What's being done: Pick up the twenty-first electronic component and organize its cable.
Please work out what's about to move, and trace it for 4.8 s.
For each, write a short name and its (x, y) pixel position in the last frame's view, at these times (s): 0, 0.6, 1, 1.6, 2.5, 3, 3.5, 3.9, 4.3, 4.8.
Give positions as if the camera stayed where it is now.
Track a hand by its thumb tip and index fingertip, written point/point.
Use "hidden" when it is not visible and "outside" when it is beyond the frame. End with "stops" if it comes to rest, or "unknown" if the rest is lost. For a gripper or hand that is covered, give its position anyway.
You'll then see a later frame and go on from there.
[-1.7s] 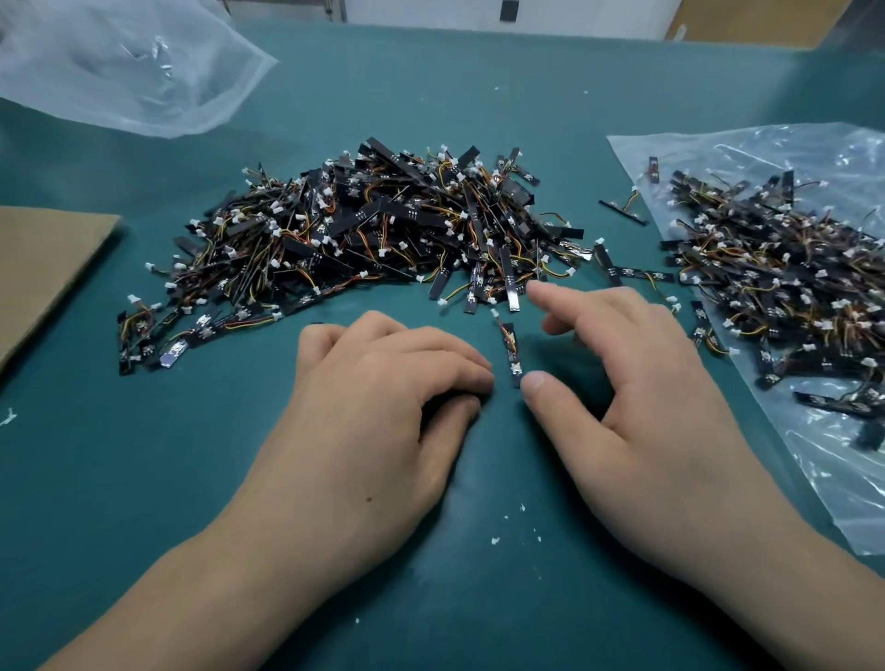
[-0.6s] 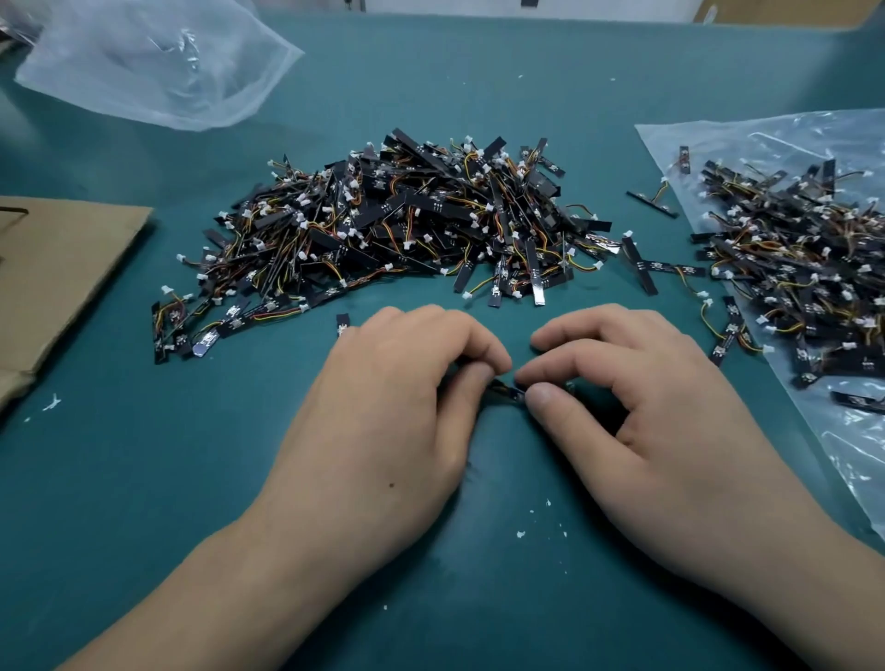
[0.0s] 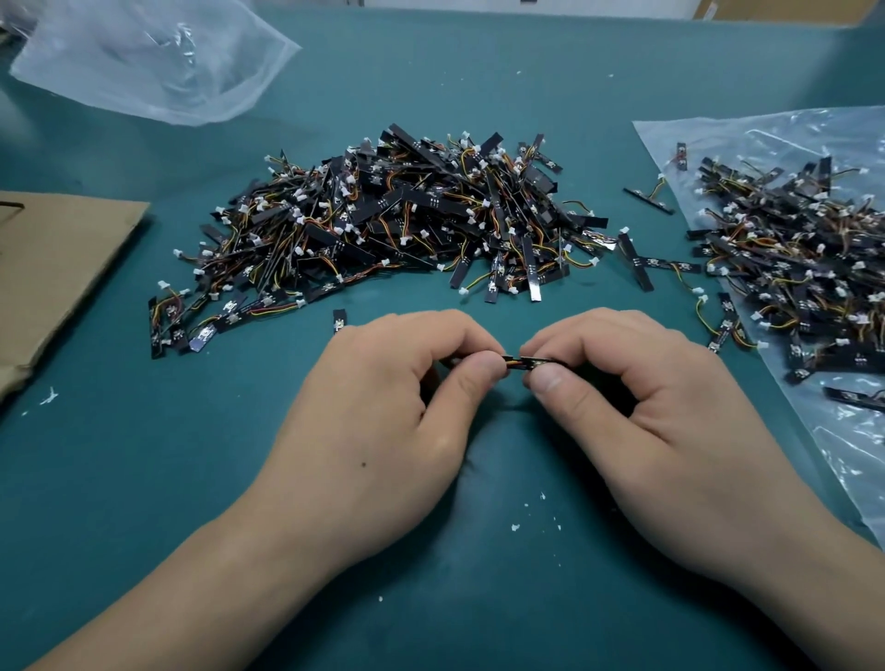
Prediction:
black circuit strip with cable: (517, 362) (515, 373) (515, 374) (524, 375) (521, 399) (520, 397) (523, 400) (523, 400) (519, 402) (512, 401)
left hand: (499, 354)/(500, 377) (505, 366)/(500, 392) (503, 368)/(502, 392) (509, 369)/(505, 393) (499, 407)/(495, 416) (500, 404)/(495, 418) (498, 411)/(493, 419) (497, 415)/(493, 423) (496, 416)/(492, 423) (491, 413)/(480, 424)
right hand: (536, 368)/(534, 388) (534, 376)/(524, 401) (533, 377)/(523, 394) (534, 385)/(531, 405) (542, 408)/(547, 426) (533, 401)/(522, 433) (541, 406)/(524, 440) (542, 409)/(531, 450) (540, 404)/(530, 444) (547, 394)/(522, 441)

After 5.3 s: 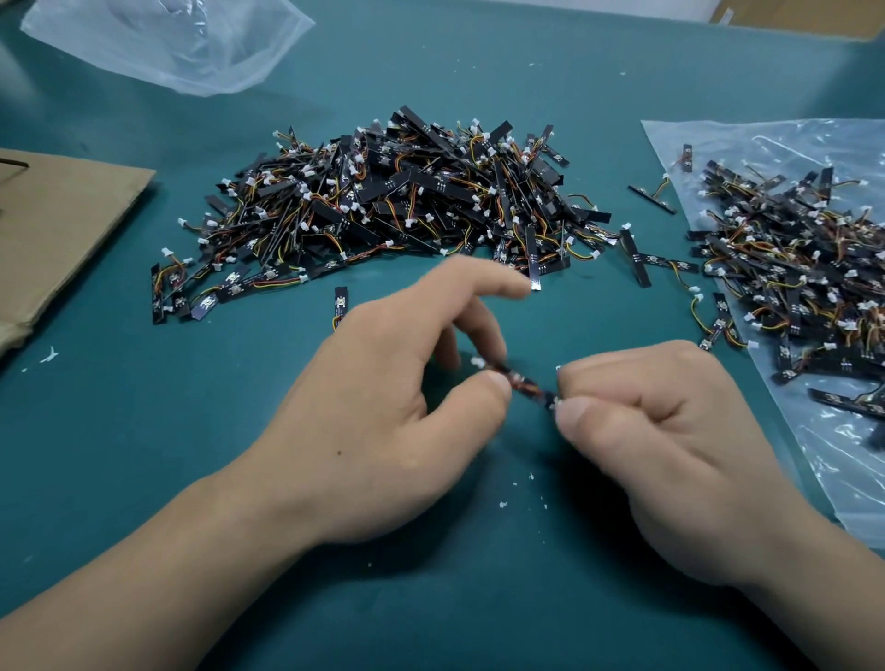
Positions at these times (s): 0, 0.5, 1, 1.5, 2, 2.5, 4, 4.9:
black circuit strip with cable: (340, 307) (367, 319) (393, 331) (419, 343) (505, 368) (517, 352) (522, 405) (527, 405)
left hand: (497, 374)/(536, 303) (462, 366)/(460, 300) (447, 329)/(428, 227) (387, 348)/(431, 270) (485, 353)/(524, 276) (505, 357)/(520, 379) (489, 411)/(477, 435) (495, 405)/(482, 430)
right hand: (564, 389)/(634, 449) (528, 366)/(511, 386) (529, 372)/(514, 393) (527, 378)/(512, 398) (528, 371)/(513, 381) (548, 359)/(541, 378) (552, 417)/(569, 447) (556, 417)/(572, 446)

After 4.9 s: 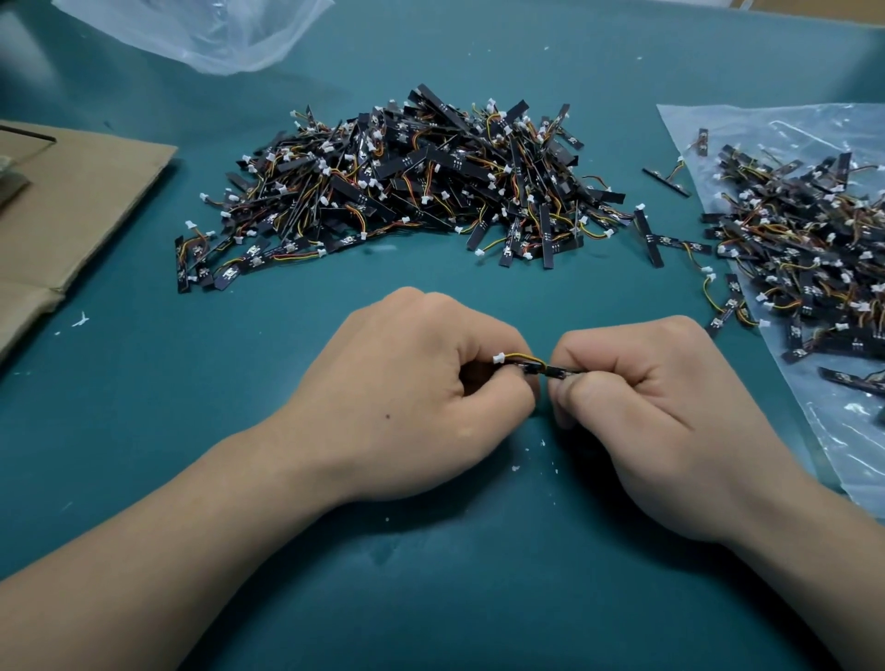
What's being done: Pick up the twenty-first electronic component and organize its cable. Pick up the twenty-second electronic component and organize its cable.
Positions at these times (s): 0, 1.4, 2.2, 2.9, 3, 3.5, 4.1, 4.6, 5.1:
black circuit strip with cable: (543, 369) (542, 370) (544, 380) (547, 371) (550, 365) (527, 368) (790, 156) hidden hidden
left hand: (511, 371)/(497, 398) (512, 374)/(499, 400) (509, 377)/(492, 414) (535, 359)/(460, 381) (541, 356)/(471, 387) (497, 357)/(465, 392) (484, 301)/(519, 295) (444, 297)/(407, 239) (414, 289)/(431, 277)
right hand: (571, 386)/(586, 415) (571, 379)/(594, 410) (570, 386)/(605, 423) (552, 379)/(568, 416) (554, 375)/(565, 411) (553, 376)/(556, 422) (659, 252)/(603, 260) (521, 371)/(509, 374) (518, 372)/(508, 376)

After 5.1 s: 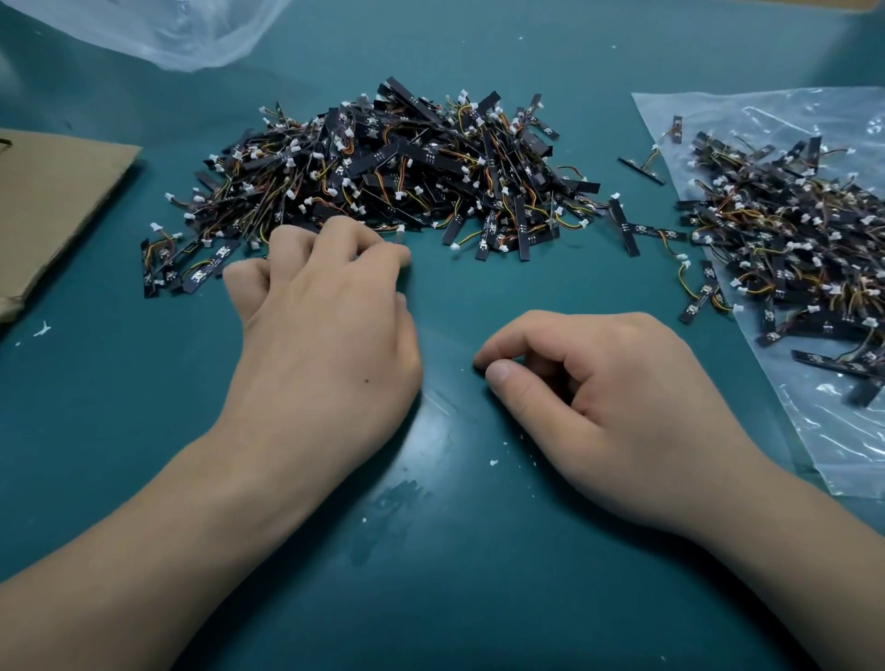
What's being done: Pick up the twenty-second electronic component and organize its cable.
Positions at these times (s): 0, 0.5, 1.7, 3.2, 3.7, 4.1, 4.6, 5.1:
black circuit strip with cable: hidden (500, 341) (515, 289) (523, 316) (519, 341) (523, 349) stops
left hand: (389, 287)/(406, 274) (481, 341)/(514, 271) (495, 294)/(508, 309) (498, 334)/(508, 372) (493, 350)/(506, 391) (494, 361)/(508, 401) (501, 364)/(509, 397) (499, 367)/(497, 404)
right hand: (495, 367)/(485, 372) (505, 364)/(484, 316) (531, 311)/(528, 355) (545, 312)/(527, 360) (537, 356)/(524, 390) (542, 360)/(522, 393) (544, 354)/(520, 389) (540, 358)/(523, 401)

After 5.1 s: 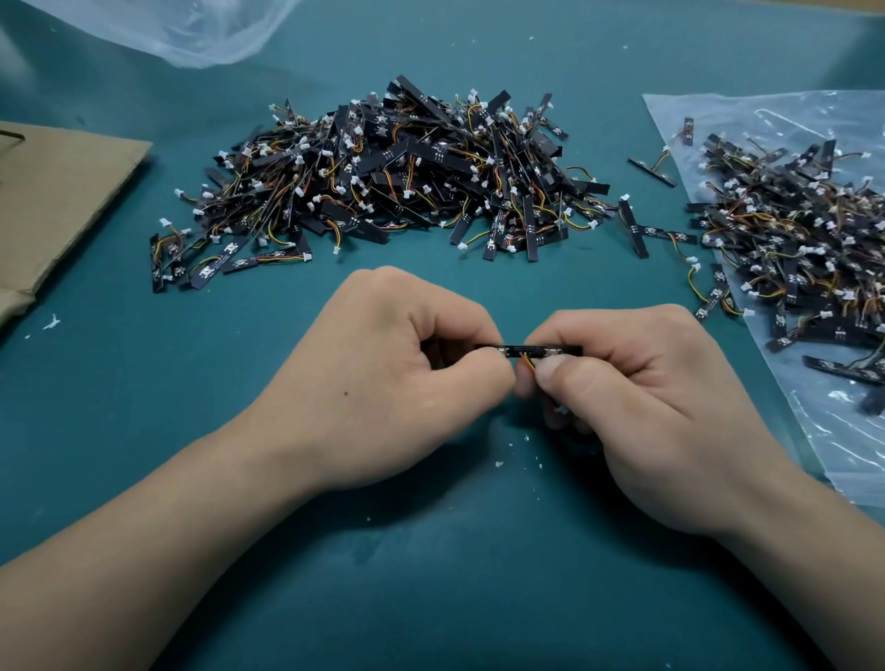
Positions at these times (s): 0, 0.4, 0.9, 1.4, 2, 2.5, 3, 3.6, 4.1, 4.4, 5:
black circuit strip with cable: (527, 350) (526, 349) (523, 349) (523, 351) (524, 344) (533, 335) (532, 331) (520, 357) (577, 279) hidden hidden
left hand: (506, 368)/(503, 405) (509, 362)/(503, 397) (519, 359)/(497, 395) (492, 364)/(488, 398) (492, 356)/(478, 397) (507, 341)/(489, 393) (504, 333)/(478, 387) (489, 348)/(450, 396) (433, 263)/(453, 212) (443, 308)/(422, 238) (415, 328)/(443, 303)
right hand: (547, 360)/(529, 403) (544, 357)/(529, 396) (539, 357)/(532, 398) (536, 358)/(539, 401) (537, 352)/(533, 395) (547, 338)/(543, 390) (546, 337)/(537, 390) (543, 363)/(590, 426) (591, 298)/(590, 382) (488, 381)/(488, 403) (505, 364)/(503, 379)

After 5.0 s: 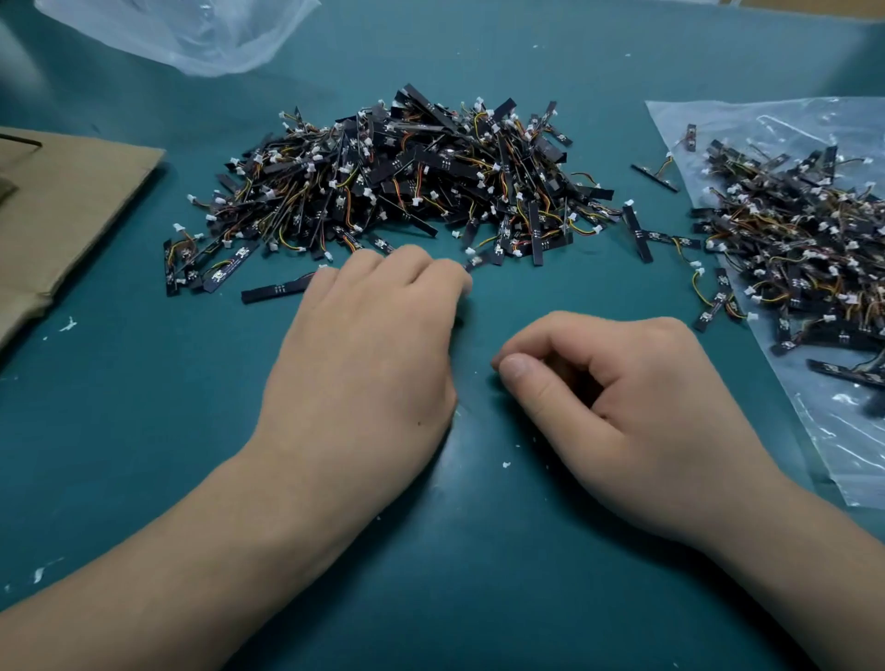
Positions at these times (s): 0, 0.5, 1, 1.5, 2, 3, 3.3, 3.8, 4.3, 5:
black circuit strip with cable: hidden (526, 323) (536, 320) (542, 282) (534, 303) (534, 304) (536, 313) (538, 330) (536, 320) (536, 321)
left hand: (423, 331)/(450, 306) (507, 309)/(532, 307) (506, 301)/(509, 329) (510, 299)/(535, 328) (517, 288)/(514, 315) (515, 303)/(493, 345) (517, 309)/(493, 349) (513, 327)/(491, 370) (513, 318)/(497, 360) (512, 307)/(509, 336)
right hand: (512, 366)/(510, 381) (519, 340)/(520, 354) (557, 332)/(556, 393) (566, 311)/(536, 359) (551, 324)/(530, 379) (562, 299)/(542, 348) (561, 311)/(541, 353) (557, 328)/(545, 372) (566, 315)/(543, 362) (550, 333)/(598, 398)

